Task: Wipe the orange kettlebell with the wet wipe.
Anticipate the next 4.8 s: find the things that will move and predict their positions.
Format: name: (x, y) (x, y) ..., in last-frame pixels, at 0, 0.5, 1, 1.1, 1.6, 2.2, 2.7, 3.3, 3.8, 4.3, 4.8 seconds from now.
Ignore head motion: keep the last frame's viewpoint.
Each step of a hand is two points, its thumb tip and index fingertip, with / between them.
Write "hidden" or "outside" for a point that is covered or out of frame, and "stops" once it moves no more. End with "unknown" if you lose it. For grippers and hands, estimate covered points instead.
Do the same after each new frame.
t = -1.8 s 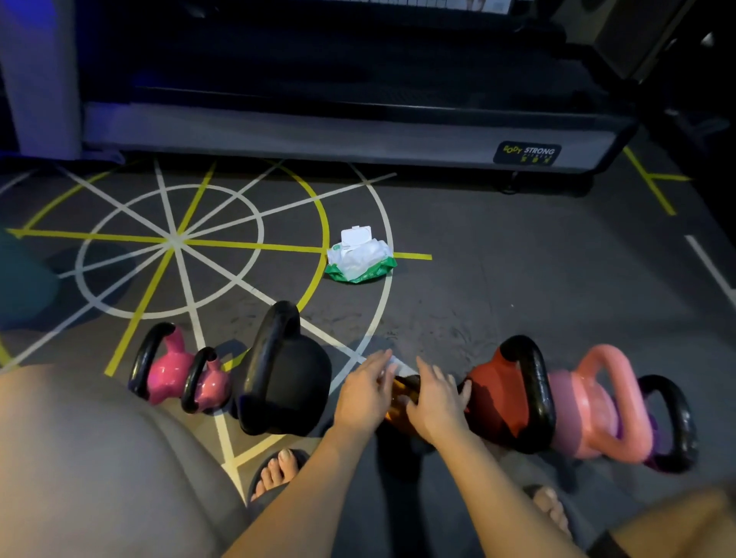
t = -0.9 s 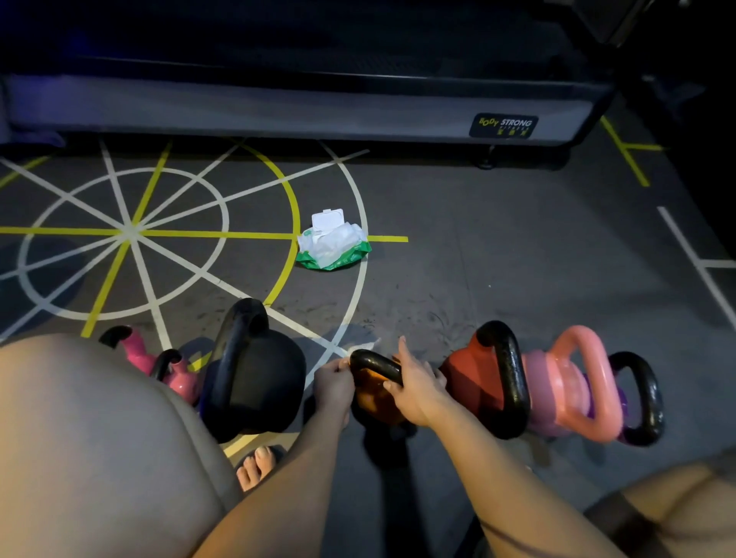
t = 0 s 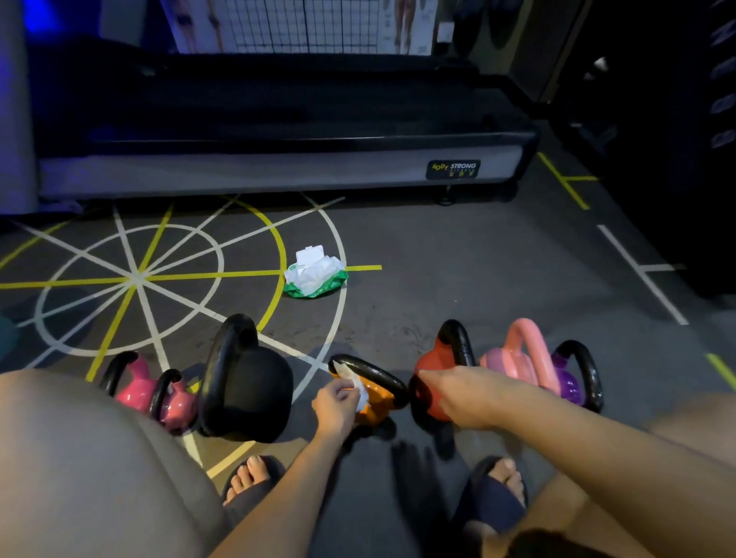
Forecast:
orange kettlebell with black handle: (373, 394) (366, 386) (367, 380) stops
white wet wipe: (354, 387) (379, 391) (391, 384) (394, 383) (394, 392) (394, 409) (394, 409) (386, 399) (392, 404) (389, 403) (375, 390)
left hand: (358, 393)/(359, 389) (379, 404)/(388, 390) (375, 421)/(392, 389) (371, 424)/(391, 385) (384, 414)/(395, 407) (393, 416)/(399, 400) (382, 416)/(390, 386) (380, 394)/(401, 384) (388, 421)/(393, 385) (388, 400)/(399, 394) (368, 388)/(385, 377)
right hand: (441, 397)/(429, 376) (419, 391)/(418, 375) (419, 388)/(405, 398) (419, 386)/(407, 399) (421, 392)/(402, 396) (421, 397)/(399, 390) (425, 398)/(404, 385) (416, 401)/(406, 402) (419, 400)/(403, 392) (406, 401)/(389, 387) (403, 396)/(389, 382)

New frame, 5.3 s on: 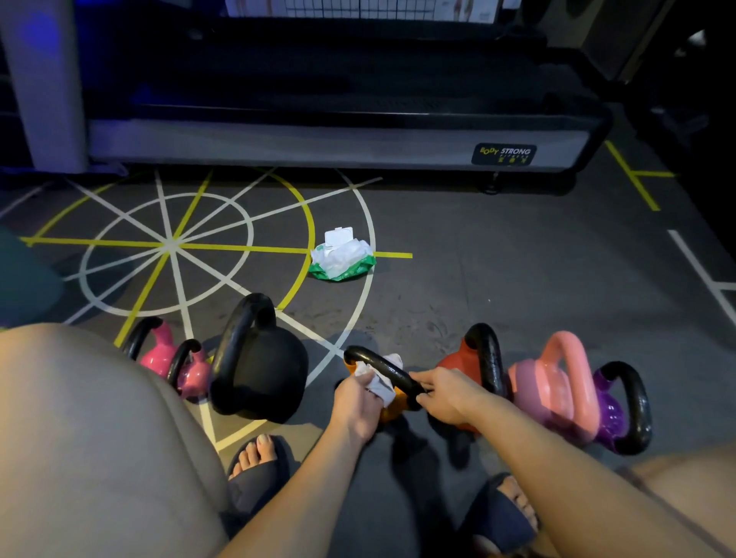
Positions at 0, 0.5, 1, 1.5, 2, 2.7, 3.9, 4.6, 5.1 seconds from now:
white wet wipe: (378, 383) (392, 391) (377, 379) (382, 390) (363, 381) (380, 386) (352, 386) (357, 384) (406, 376)
left hand: (372, 377)/(388, 369) (380, 380)/(399, 373) (370, 377)/(381, 365) (381, 381)/(386, 377) (357, 373)/(362, 374) (387, 385)/(387, 389) (338, 381)/(353, 354) (338, 395)/(351, 354) (336, 396)/(352, 354)
right hand: (421, 399)/(402, 381) (422, 396)/(401, 382) (419, 392)/(397, 382) (405, 395)/(404, 384) (411, 377)/(400, 359) (389, 399)/(380, 388) (355, 392)/(355, 390) (355, 388)/(343, 383) (412, 374)/(409, 366)

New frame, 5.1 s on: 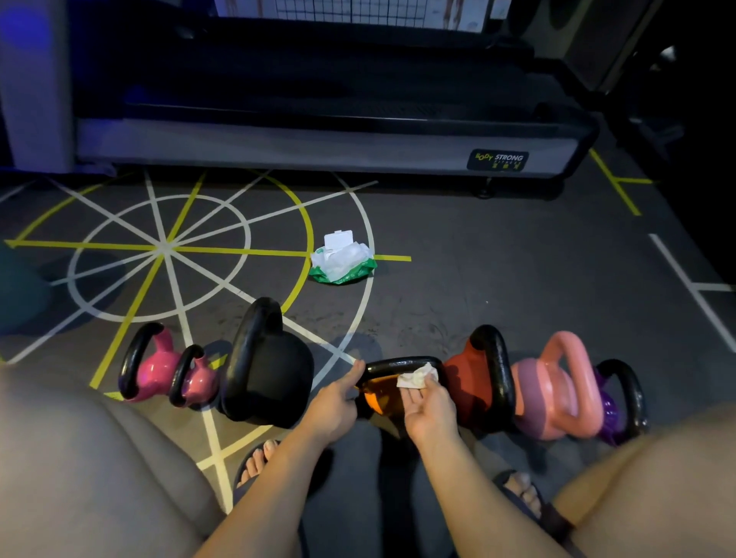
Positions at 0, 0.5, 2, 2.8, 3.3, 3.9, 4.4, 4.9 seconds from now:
orange kettlebell with black handle: (393, 388) (398, 378) (396, 388) (394, 388) (395, 386) (407, 389) (377, 389) (369, 387)
white wet wipe: (416, 377) (368, 388) (416, 387) (427, 386) (421, 387) (449, 395) (440, 384) (394, 373)
left hand: (349, 399)/(363, 357) (350, 395)/(365, 353) (351, 396)/(364, 355) (350, 393)/(362, 354) (362, 391)/(363, 353) (414, 375)/(406, 359) (354, 392)/(351, 380) (342, 392)/(341, 380)
right hand: (422, 376)/(419, 368) (375, 385)/(361, 389) (423, 398)/(418, 383) (410, 390)/(403, 383) (408, 397)/(400, 386) (459, 390)/(462, 400) (468, 385)/(466, 391) (403, 385)/(399, 392)

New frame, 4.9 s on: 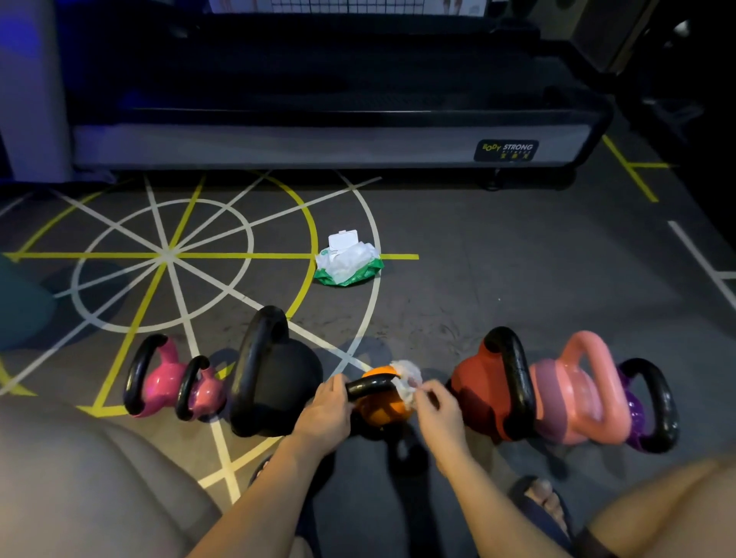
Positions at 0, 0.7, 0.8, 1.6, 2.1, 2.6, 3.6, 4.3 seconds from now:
orange kettlebell with black handle: (381, 396) (378, 394) (378, 394) (375, 393) (378, 396) (385, 390) (401, 398) (424, 395)
white wet wipe: (406, 381) (393, 389) (393, 389) (378, 397) (399, 390) (405, 384) (420, 405) (438, 406)
left hand: (352, 402)/(351, 389) (354, 395)/(355, 381) (354, 394)/(355, 381) (353, 393)/(353, 380) (359, 398)/(362, 382) (370, 385)/(373, 370) (373, 401)/(388, 383) (412, 396)/(420, 376)
right hand: (417, 393)/(413, 402) (393, 396)/(395, 365) (391, 398)/(388, 365) (381, 395)/(371, 368) (388, 395)/(379, 376) (398, 387)/(398, 364) (422, 405)/(414, 373) (456, 409)/(437, 365)

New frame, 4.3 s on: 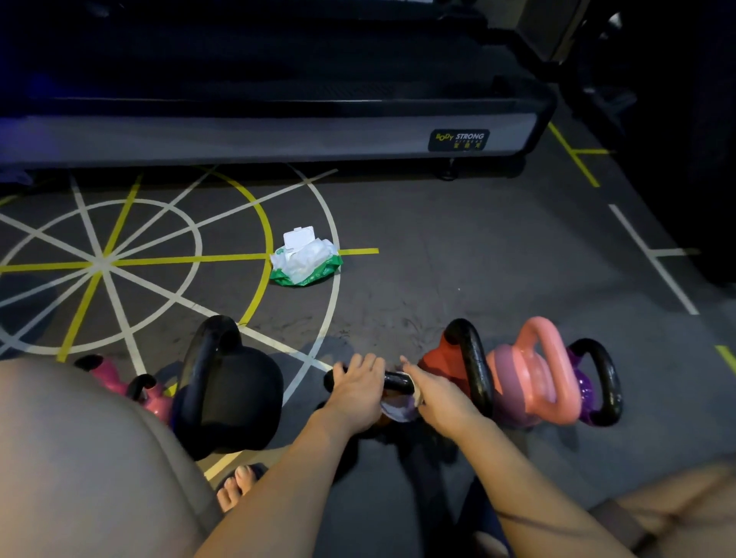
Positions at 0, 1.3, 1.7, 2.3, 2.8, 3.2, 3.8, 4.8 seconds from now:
orange kettlebell with black handle: (386, 395) (371, 402) (361, 402) (367, 404) (352, 405) (358, 411) (356, 408) (353, 400)
white wet wipe: (401, 404) (404, 375) (360, 395) (400, 404) (344, 398) (351, 387) (363, 385) (358, 383)
left hand: (374, 397)/(381, 376) (332, 409)/(344, 359) (326, 407)/(341, 356) (323, 413)/(341, 360) (317, 410)/(341, 361) (341, 390)/(346, 364) (346, 391)/(347, 365) (318, 383)/(333, 360)
right hand: (419, 406)/(399, 362) (398, 368)/(397, 386) (380, 382)/(375, 374) (380, 399)/(401, 392) (360, 388)/(361, 379) (351, 395)/(359, 358) (372, 409)/(365, 352) (364, 399)/(372, 390)

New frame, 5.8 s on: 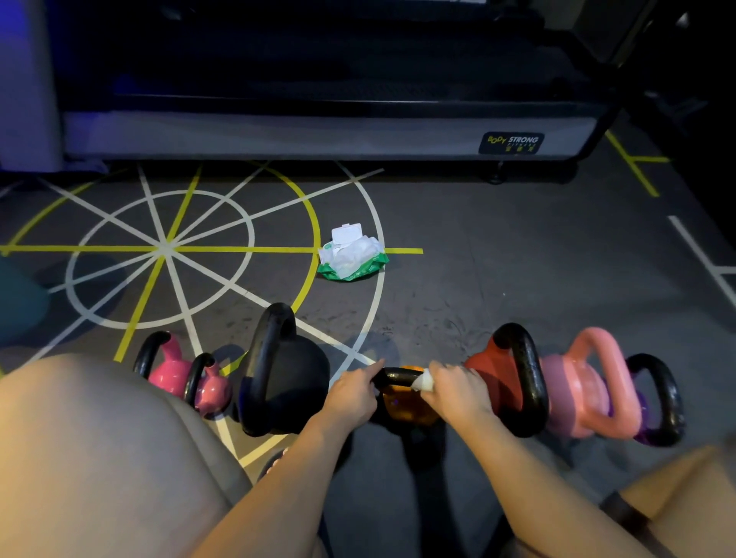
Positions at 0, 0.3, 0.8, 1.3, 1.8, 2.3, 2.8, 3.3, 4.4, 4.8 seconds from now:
orange kettlebell with black handle: (407, 397) (398, 399) (437, 398) (418, 393) stops
white wet wipe: (422, 381) (400, 381) (428, 384) (394, 372) (379, 375) (376, 375) (382, 383) (380, 380) (380, 382) hidden
left hand: (368, 382)/(381, 352) (365, 399)/(380, 353) (421, 398)/(432, 341) (398, 379)/(392, 374) (395, 372)/(396, 371) (394, 388)/(367, 353) (404, 382)/(396, 372) (396, 383)/(387, 384) (403, 389)/(387, 370) (395, 386)/(392, 375)
right hand: (427, 385)/(432, 375) (406, 387)/(412, 369) (435, 419)/(451, 374) (436, 393)/(446, 374) stops

